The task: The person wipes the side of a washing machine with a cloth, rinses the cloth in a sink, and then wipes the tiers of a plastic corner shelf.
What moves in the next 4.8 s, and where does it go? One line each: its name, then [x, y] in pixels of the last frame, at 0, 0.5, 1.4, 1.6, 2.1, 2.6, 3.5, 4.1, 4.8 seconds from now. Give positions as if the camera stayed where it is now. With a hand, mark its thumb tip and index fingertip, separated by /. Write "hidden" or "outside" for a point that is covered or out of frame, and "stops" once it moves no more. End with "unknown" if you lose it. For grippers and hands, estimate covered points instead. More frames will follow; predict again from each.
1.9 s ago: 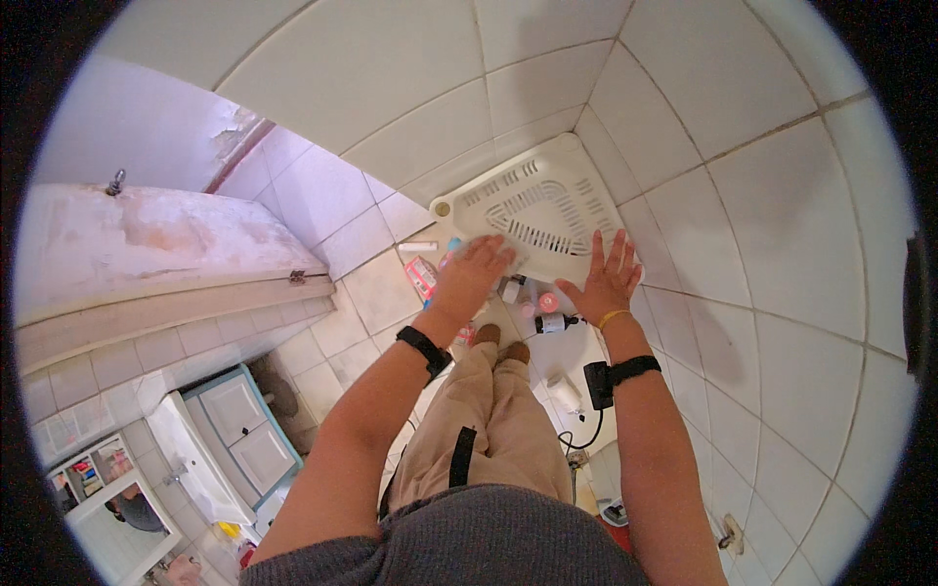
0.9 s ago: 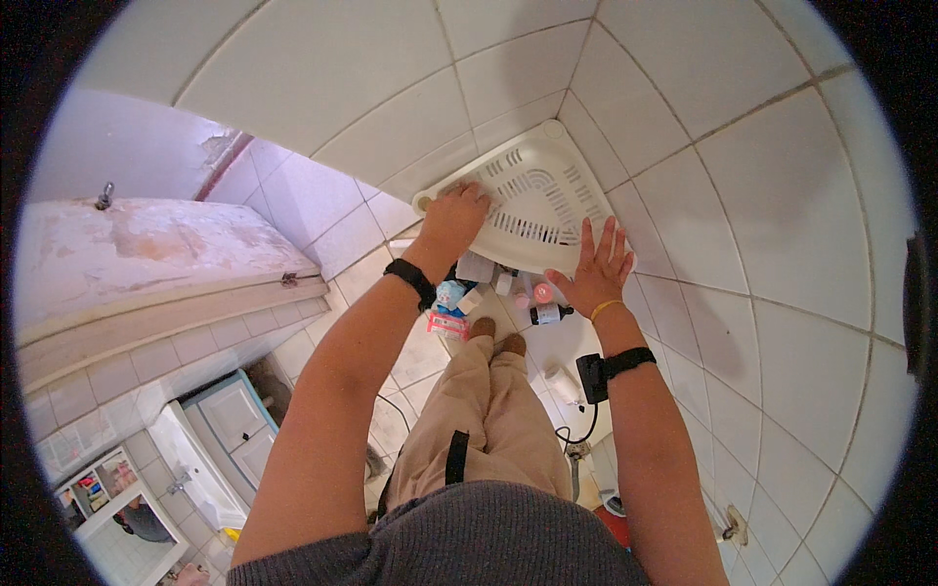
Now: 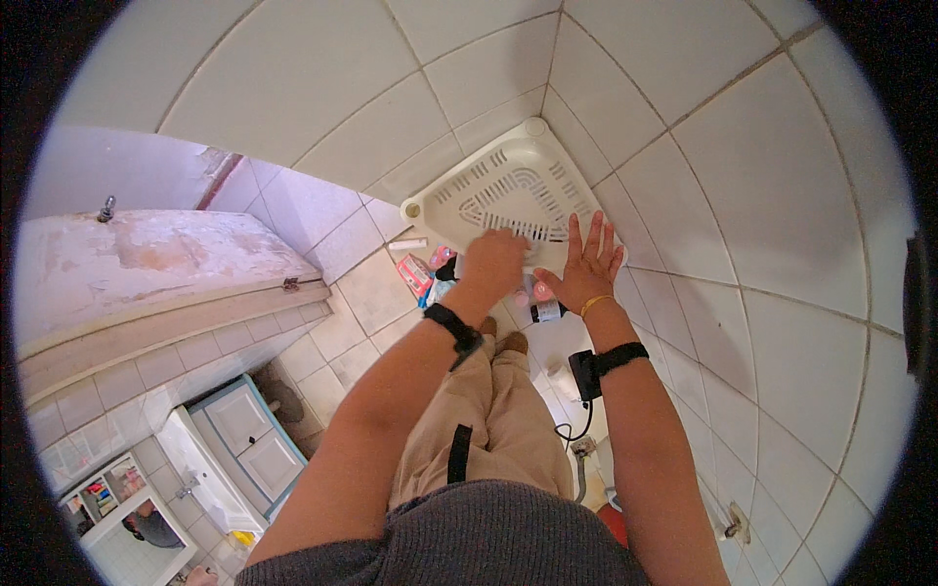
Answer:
light grey cleaning cloth: [525, 245] [510, 234] [496, 231] [509, 245] [470, 242] [477, 245] [491, 235] [471, 230] [476, 239]
left hand: [511, 260]/[520, 249] [512, 259]/[519, 248] [516, 260]/[532, 244] [500, 258]/[507, 251] [520, 278]/[516, 266] [515, 277]/[531, 256] [534, 273]/[543, 259] [505, 269]/[516, 259] [511, 270]/[524, 256]

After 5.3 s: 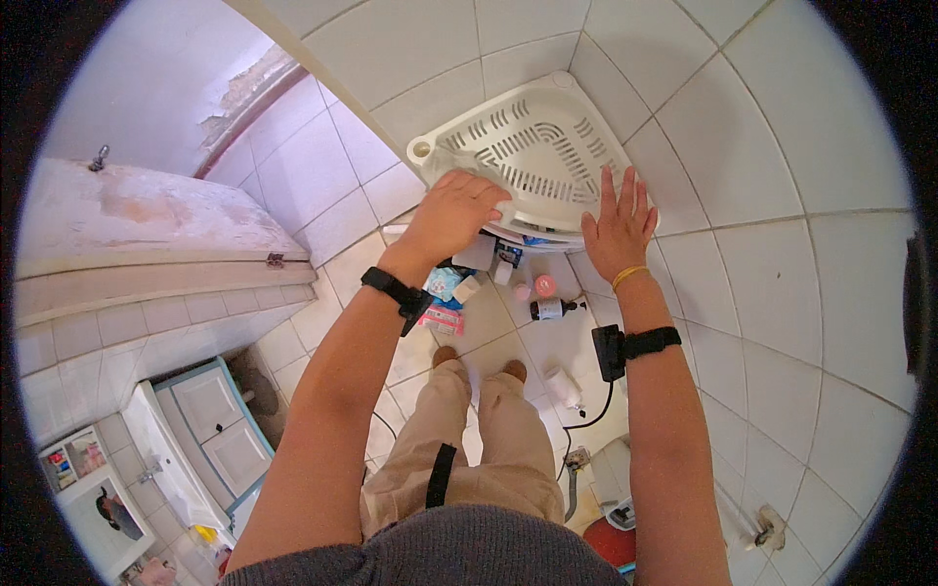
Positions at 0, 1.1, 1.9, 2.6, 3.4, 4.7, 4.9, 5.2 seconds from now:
light grey cleaning cloth: [457, 166] [474, 181] [462, 167] [407, 128] [439, 165] [448, 172] [434, 161] [492, 183]
left hand: [501, 219]/[509, 202] [535, 203]/[521, 202] [530, 188]/[518, 178] [439, 156]/[436, 135] [475, 180]/[450, 159] [487, 196]/[497, 187] [466, 178]/[461, 161] [513, 204]/[526, 195]
right hand: [589, 219]/[609, 172] [611, 211]/[618, 164] [624, 197]/[634, 155] [624, 198]/[630, 156] [620, 198]/[627, 157] [612, 195]/[621, 156] stops

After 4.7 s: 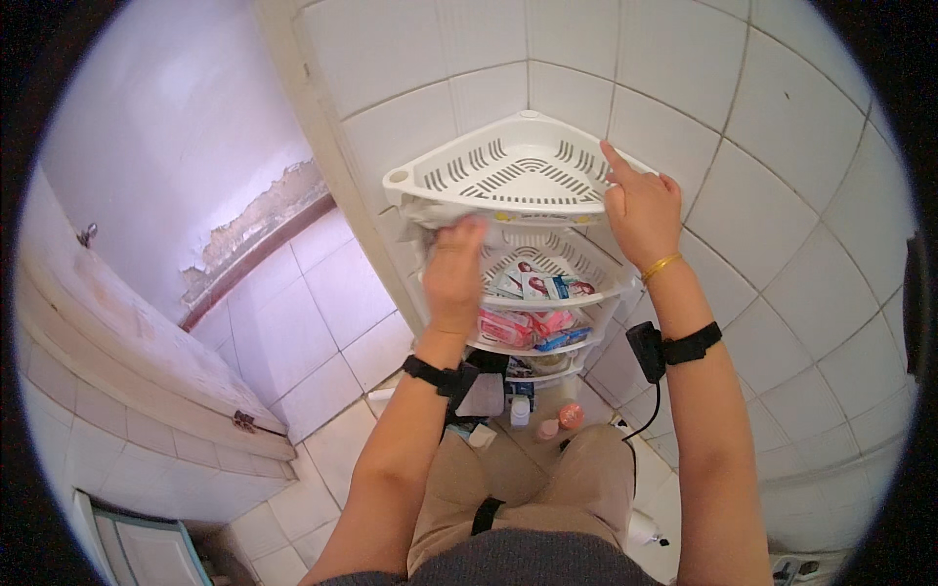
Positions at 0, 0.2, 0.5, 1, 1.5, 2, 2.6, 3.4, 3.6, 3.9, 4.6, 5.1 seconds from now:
light grey cleaning cloth: [437, 220] [419, 212] [490, 226] [493, 223] [521, 224] [558, 224] [558, 219] [591, 219] [596, 215] [615, 215] [666, 201] [672, 209]
left hand: [486, 249]/[497, 223] [458, 234]/[450, 205] [518, 253]/[532, 225] [522, 254]/[537, 233] [544, 263]/[566, 239] [563, 263]/[587, 238] [570, 257]/[596, 231] [599, 263]/[627, 236] [608, 256]/[634, 231] [617, 256]/[636, 238] [651, 210]/[664, 181] [661, 211]/[681, 201]
right hand: [620, 191]/[611, 148] [621, 191]/[611, 149] [618, 191]/[611, 149] [615, 189]/[609, 150] [616, 191]/[610, 152] [624, 186]/[615, 146] [686, 208]/[672, 165] [685, 216]/[671, 189] [686, 217]/[670, 188] [686, 216]/[671, 190] [676, 211]/[680, 181] [682, 209]/[686, 176]

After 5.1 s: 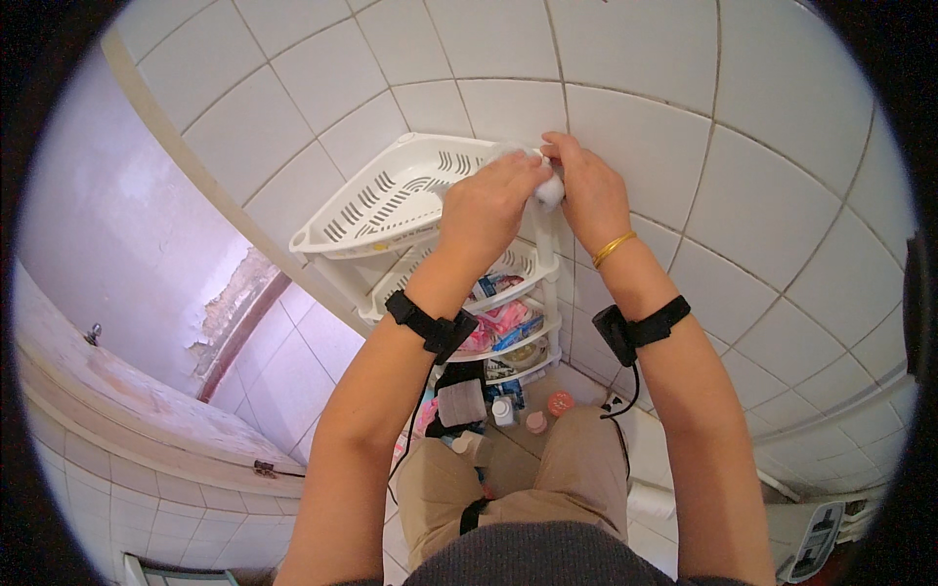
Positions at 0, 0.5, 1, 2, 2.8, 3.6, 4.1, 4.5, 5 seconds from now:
light grey cleaning cloth: [539, 179] [489, 159] [499, 168] [522, 267] [517, 268] [534, 251] [498, 227] [536, 227] [511, 221]
left hand: [529, 185]/[544, 167] [543, 184]/[547, 157] [538, 213]/[549, 188] [540, 303]/[557, 280] [543, 302]/[553, 281] [535, 258]/[528, 245] [500, 238]/[495, 219] [540, 260]/[526, 221] [534, 241]/[526, 198]
right hand: [561, 172]/[550, 138] [557, 174]/[543, 140] [560, 189]/[537, 153] [542, 179]/[533, 158] [539, 178]/[531, 158] [539, 178]/[529, 159] [542, 175]/[532, 156] [548, 177]/[535, 157] [550, 176]/[533, 156]

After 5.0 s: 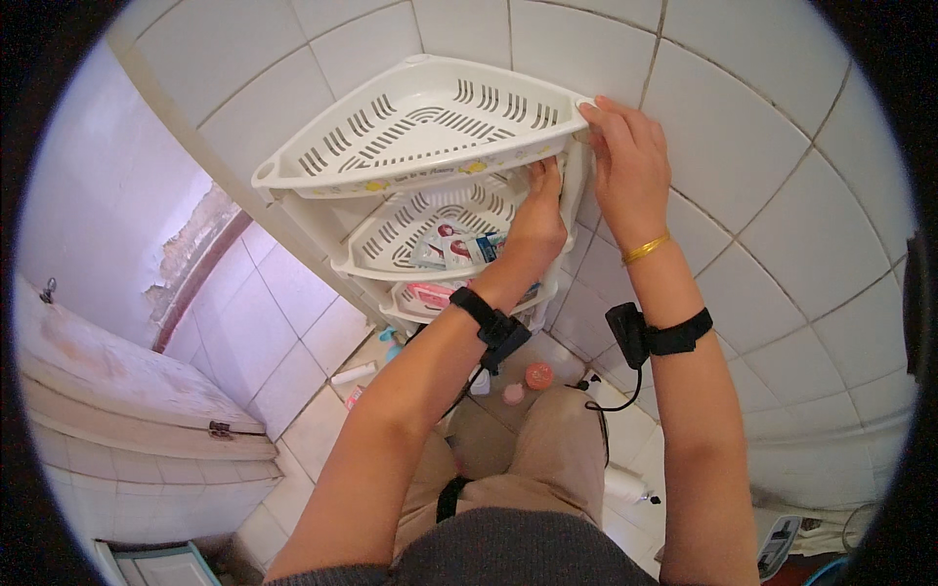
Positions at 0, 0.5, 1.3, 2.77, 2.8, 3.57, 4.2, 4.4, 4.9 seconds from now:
light grey cleaning cloth: [528, 176] [554, 174] [541, 189] hidden hidden hidden hidden hidden [459, 196]
left hand: [550, 204]/[550, 154] [550, 183]/[555, 153] [530, 226]/[523, 176] unknown

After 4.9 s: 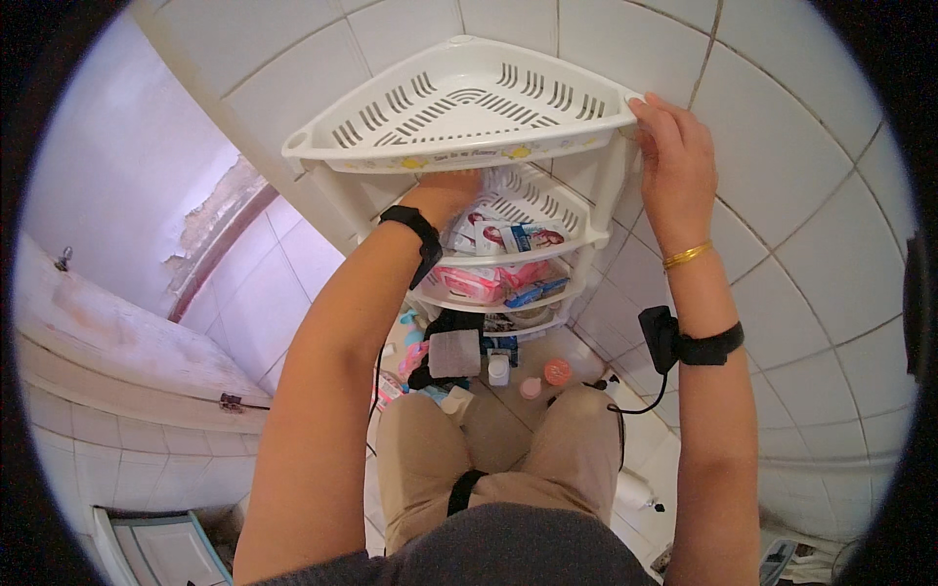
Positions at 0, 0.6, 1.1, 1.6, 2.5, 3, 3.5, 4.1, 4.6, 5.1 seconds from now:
light grey cleaning cloth: [492, 183] [449, 180] hidden hidden [371, 190] [402, 174] [397, 180] [340, 203] [331, 175] [353, 184]
left hand: [478, 182]/[484, 149] [445, 176]/[447, 149] [416, 161]/[420, 131] [439, 147]/[444, 114] [426, 159]/[428, 130] [402, 173]/[403, 149] [394, 213]/[397, 199] [357, 235]/[364, 213] [335, 217]/[305, 176] [356, 217]/[328, 182]
right hand: [643, 134]/[633, 104] [640, 130]/[631, 102] [644, 131]/[636, 101] [647, 130]/[636, 101] [642, 129]/[633, 102] [641, 130]/[632, 99] [647, 131]/[635, 99] [650, 129]/[637, 99] [656, 134]/[637, 95] [510, 154]/[501, 115]

